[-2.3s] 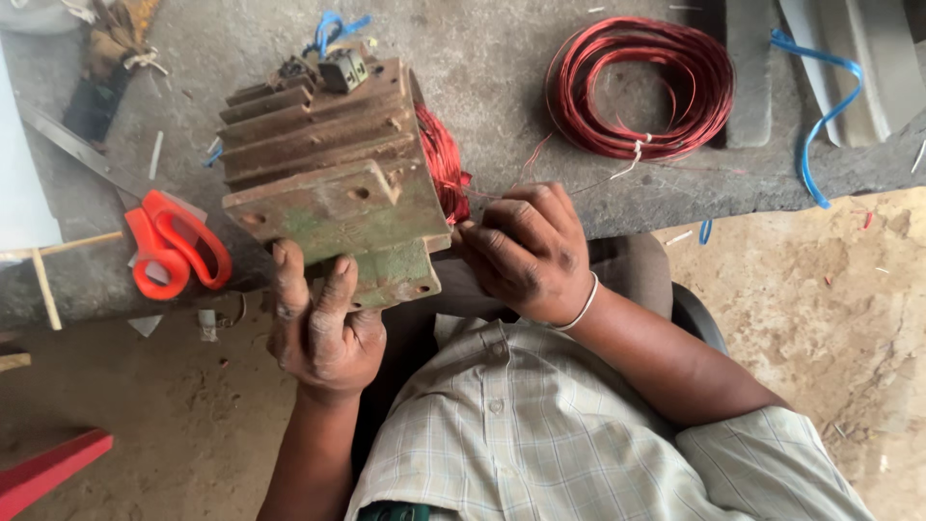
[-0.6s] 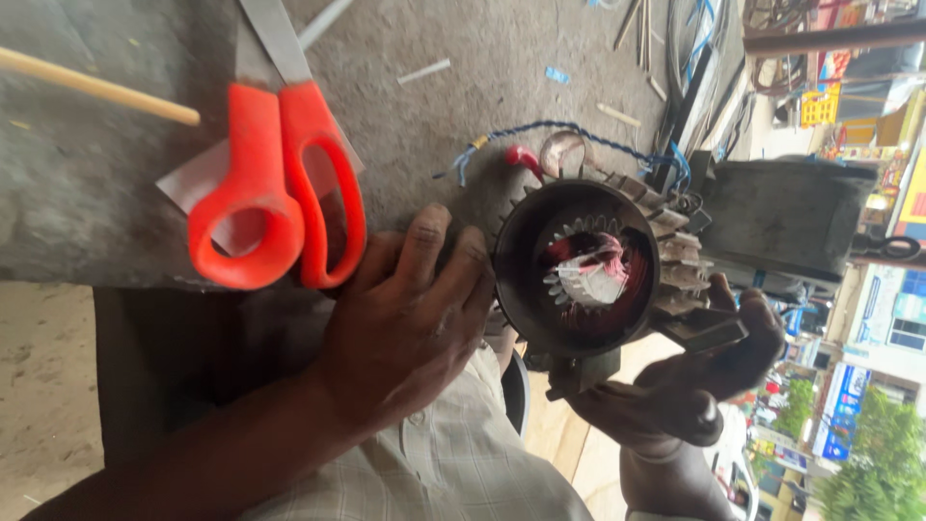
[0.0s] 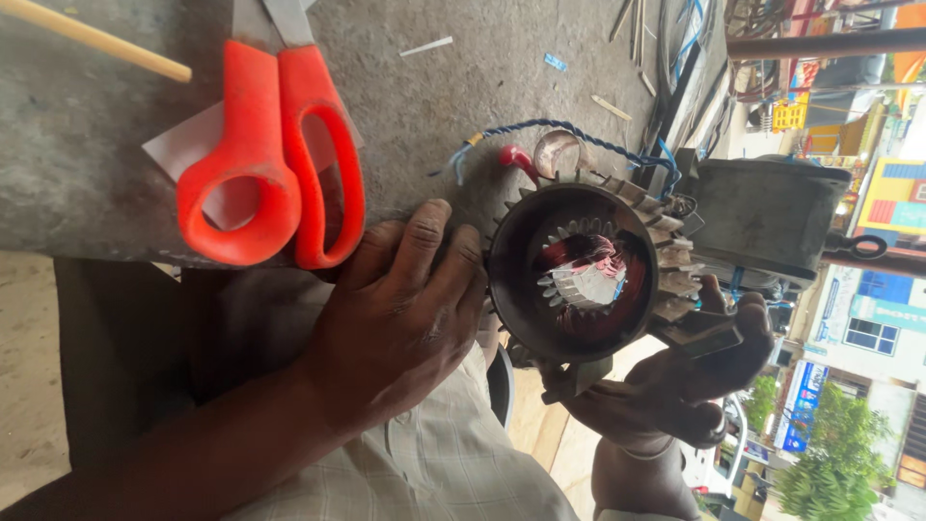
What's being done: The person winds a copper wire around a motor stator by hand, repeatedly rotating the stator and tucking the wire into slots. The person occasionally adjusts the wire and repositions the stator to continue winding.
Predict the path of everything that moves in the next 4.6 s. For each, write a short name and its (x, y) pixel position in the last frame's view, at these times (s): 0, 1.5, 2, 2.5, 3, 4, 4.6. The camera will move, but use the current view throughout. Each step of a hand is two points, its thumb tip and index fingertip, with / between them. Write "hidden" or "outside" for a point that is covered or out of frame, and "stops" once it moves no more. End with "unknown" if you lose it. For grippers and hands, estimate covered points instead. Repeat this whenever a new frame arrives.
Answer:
finned motor stator with copper windings: (593, 272) (600, 314) (604, 313) (603, 299) (597, 286) (615, 259) (624, 245)
left hand: (482, 308)/(475, 259) (504, 292)/(503, 284) (498, 298)/(494, 274) (504, 293)/(497, 281) (504, 287)/(510, 272) (545, 301)/(544, 273) (588, 247)/(582, 239)
right hand: (547, 374)/(724, 411) (601, 295)/(589, 257) (604, 293)/(594, 254) (605, 283)/(597, 243) (603, 268)/(598, 224) (576, 244)/(583, 188) (628, 210)/(650, 155)

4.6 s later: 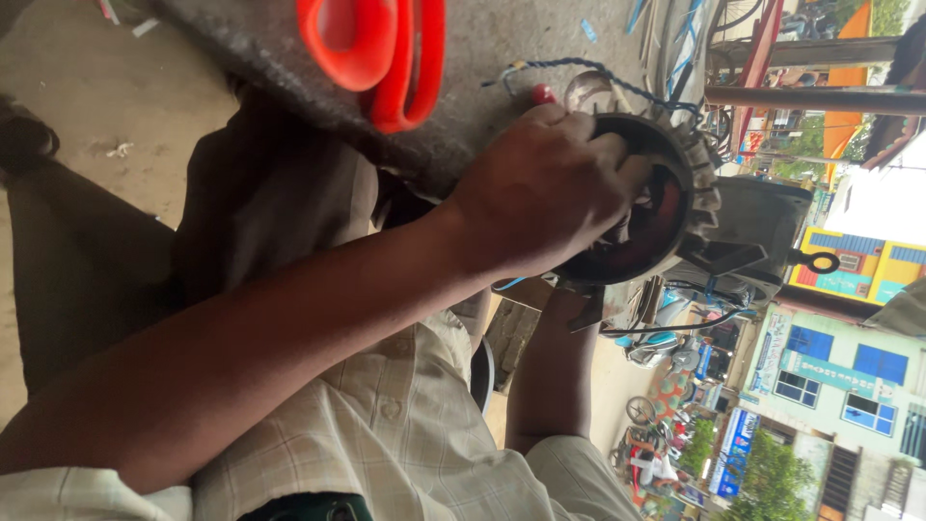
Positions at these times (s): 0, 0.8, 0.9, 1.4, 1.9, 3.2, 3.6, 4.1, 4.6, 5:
finned motor stator with copper windings: (634, 203) (638, 201) (634, 203) (624, 193) (619, 210) (532, 199) (508, 182) (517, 188) (527, 189) (545, 188)
left hand: (611, 186)/(607, 178) (619, 183)/(615, 165) (618, 180)/(619, 164) (601, 158)/(612, 142) (601, 177)/(622, 165) (542, 187)/(564, 151) (524, 196)/(556, 143) (480, 152)/(476, 106) (462, 144)/(448, 90) (460, 150)/(442, 97)
right hand: (636, 177)/(655, 136) (638, 177)/(660, 133) (635, 183)/(657, 138) (601, 180)/(624, 129) (597, 205)/(624, 160) (523, 197)/(602, 146) (486, 215)/(551, 146) (547, 210)/(579, 171) (550, 227)/(594, 182) (574, 225)/(603, 186)

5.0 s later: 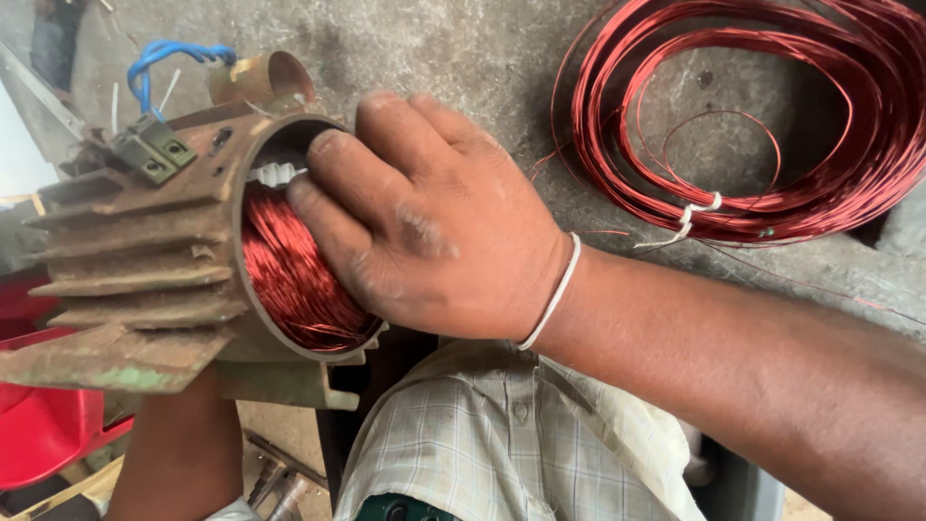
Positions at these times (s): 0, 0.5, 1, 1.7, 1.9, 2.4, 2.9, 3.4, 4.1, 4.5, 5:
finned motor stator with copper windings: (203, 246) (209, 248) (233, 239) (309, 226) (337, 228) (385, 227) (409, 232) (392, 266) (374, 282) (389, 271) (376, 251)
left hand: (213, 227)/(205, 187) (216, 224)/(205, 184) (223, 203)/(210, 154) (240, 241)/(200, 186) (178, 240)/(167, 202) (174, 256)/(158, 227) (223, 236)/(192, 172) (221, 227)/(214, 189) (186, 230)/(158, 195) (208, 249)/(176, 197) (147, 220)/(103, 184)
right hand: (362, 246)/(297, 173) (357, 268)/(315, 180) (350, 228)/(329, 166) (391, 222)/(379, 134) (427, 187)/(438, 70) (667, 159)/(597, 2) (625, 188)/(604, 63) (582, 220)/(600, 96) (572, 210)/(613, 88) (584, 214)/(640, 68) (606, 224)/(692, 46)

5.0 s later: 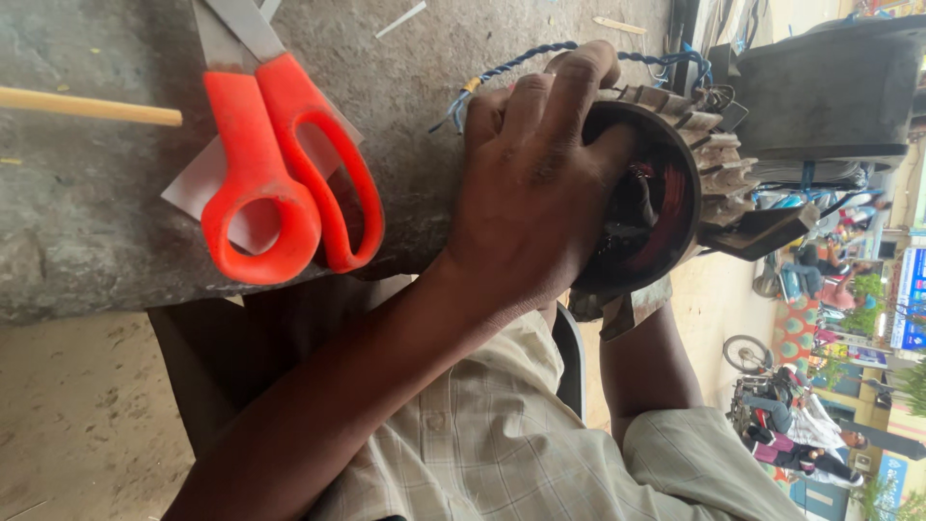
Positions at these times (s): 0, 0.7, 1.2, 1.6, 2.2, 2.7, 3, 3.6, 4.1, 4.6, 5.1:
finned motor stator with copper windings: (654, 192) (646, 192) (630, 186) (590, 195) (460, 182) (545, 190) (518, 184) (513, 186) (512, 188) (512, 186) (606, 183)
left hand: (610, 163)/(631, 130) (616, 184)/(631, 170) (605, 185)/(616, 144) (599, 167)/(597, 137) (491, 106)/(450, 27) (442, 139)/(392, 57) (428, 125)/(377, 39) (418, 118)/(358, 20) (404, 122)/(340, 9) (371, 119)/outside (495, 297)/(579, 279)
right hand: (668, 187)/(642, 134) (651, 178)/(632, 126) (653, 183)/(640, 125) (572, 209)/(613, 135) (597, 170)/(599, 151) (610, 212)/(643, 140) (572, 196)/(606, 154) (576, 182)/(588, 142) (582, 170)/(595, 131) (604, 196)/(623, 145) (606, 166)/(652, 114)

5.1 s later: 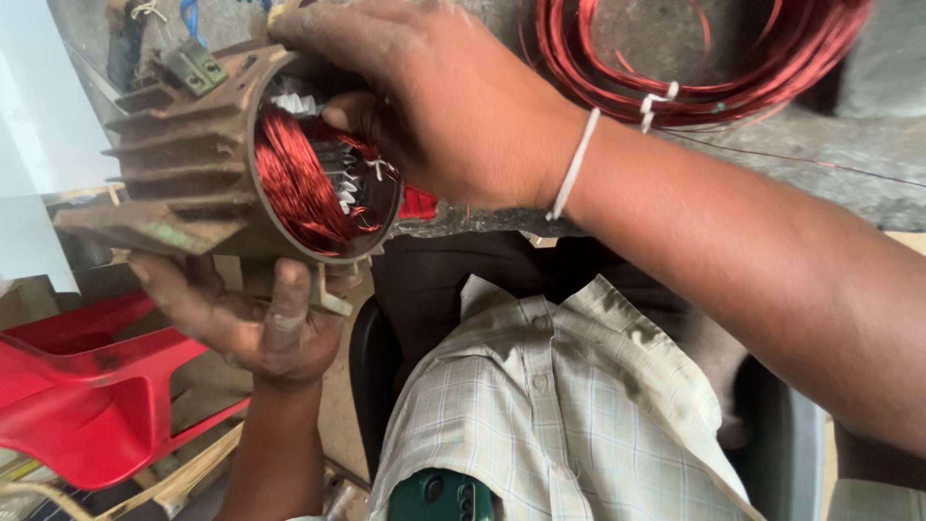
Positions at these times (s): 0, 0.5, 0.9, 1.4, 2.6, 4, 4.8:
finned motor stator with copper windings: (243, 162) (254, 209) (253, 183) (261, 180) (258, 168) (243, 180) (242, 176)
left hand: (355, 271)/(290, 267) (364, 293)/(309, 309) (343, 285)/(289, 280) (336, 284)/(211, 297) (337, 230)/(241, 278) unknown
right hand: (356, 111)/(289, 20) (347, 119)/(321, 83) (349, 111)/(372, 99) (426, 188)/outside (419, 231)/(405, 166) (337, 182)/(312, 131) (355, 191)/(336, 133)

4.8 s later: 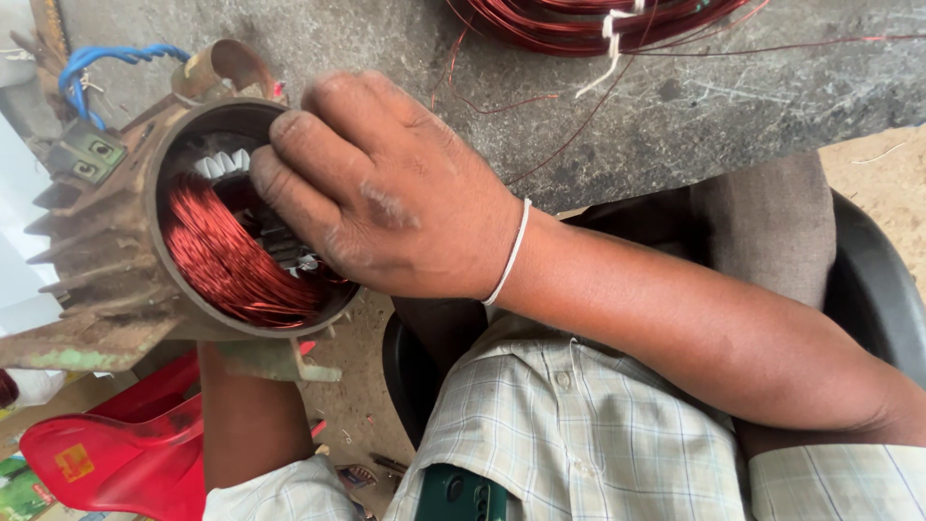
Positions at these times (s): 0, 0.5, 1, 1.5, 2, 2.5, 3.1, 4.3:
finned motor stator with copper windings: (181, 232) (179, 235) (185, 234) (178, 230) (183, 232) hidden hidden (200, 228)
right hand: (322, 215)/(279, 154) (304, 229)/(242, 181) (298, 199)/(259, 147) (307, 202)/(249, 152) (296, 182)/(257, 135) (408, 170)/(338, 99) (380, 161)/(320, 95) (347, 153)/(348, 143)

